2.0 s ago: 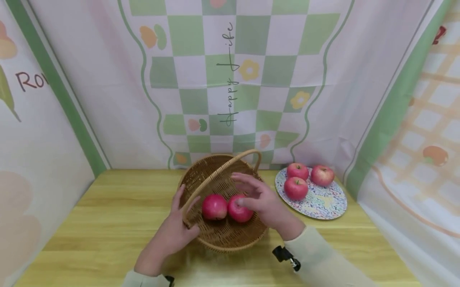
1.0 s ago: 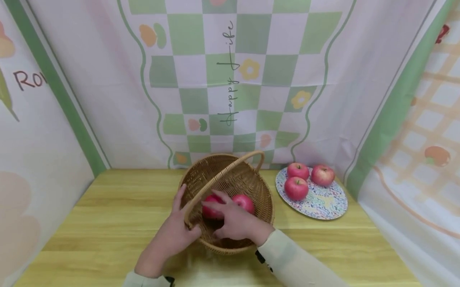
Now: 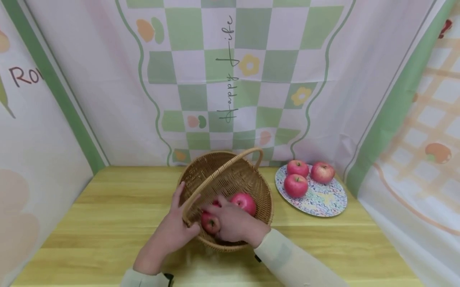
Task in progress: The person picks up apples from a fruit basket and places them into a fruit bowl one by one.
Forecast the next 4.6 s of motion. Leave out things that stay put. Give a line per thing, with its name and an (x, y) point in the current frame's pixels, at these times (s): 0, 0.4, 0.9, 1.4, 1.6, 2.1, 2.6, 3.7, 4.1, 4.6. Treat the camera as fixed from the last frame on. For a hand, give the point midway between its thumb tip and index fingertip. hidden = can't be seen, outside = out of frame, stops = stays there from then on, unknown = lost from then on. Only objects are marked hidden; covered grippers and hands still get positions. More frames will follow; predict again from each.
red apple: (211, 219) (211, 221) (211, 224) (216, 209) (222, 205) (235, 194) (247, 191) (321, 188) (348, 193) (344, 191)
right hand: (217, 218) (216, 224) (216, 224) (221, 210) (226, 204) (241, 190) (254, 187) (328, 185) (353, 188) (344, 187)

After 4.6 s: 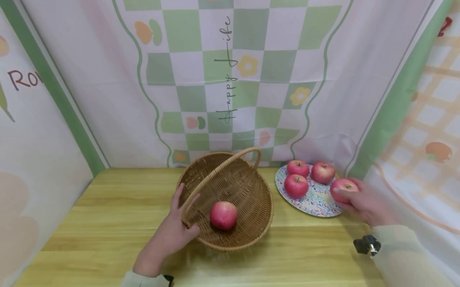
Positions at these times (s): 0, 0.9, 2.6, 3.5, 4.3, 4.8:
red apple: (344, 191) (333, 189) (343, 188) stops
right hand: (344, 187) (340, 184) (347, 168) (259, 190) (236, 205) (227, 218)

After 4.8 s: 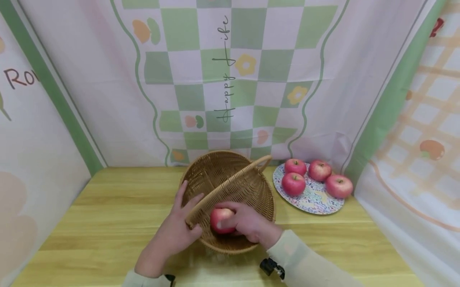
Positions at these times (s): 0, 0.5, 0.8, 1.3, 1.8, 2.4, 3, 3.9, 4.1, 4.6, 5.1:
red apple: (224, 220) (222, 225) (222, 220) (227, 213) (245, 205) (298, 191) (343, 194) (327, 198) stops
right hand: (226, 216) (224, 219) (226, 213) (232, 207) (249, 201) (300, 189) (347, 187) (332, 190) (329, 191) (330, 196) (340, 192)

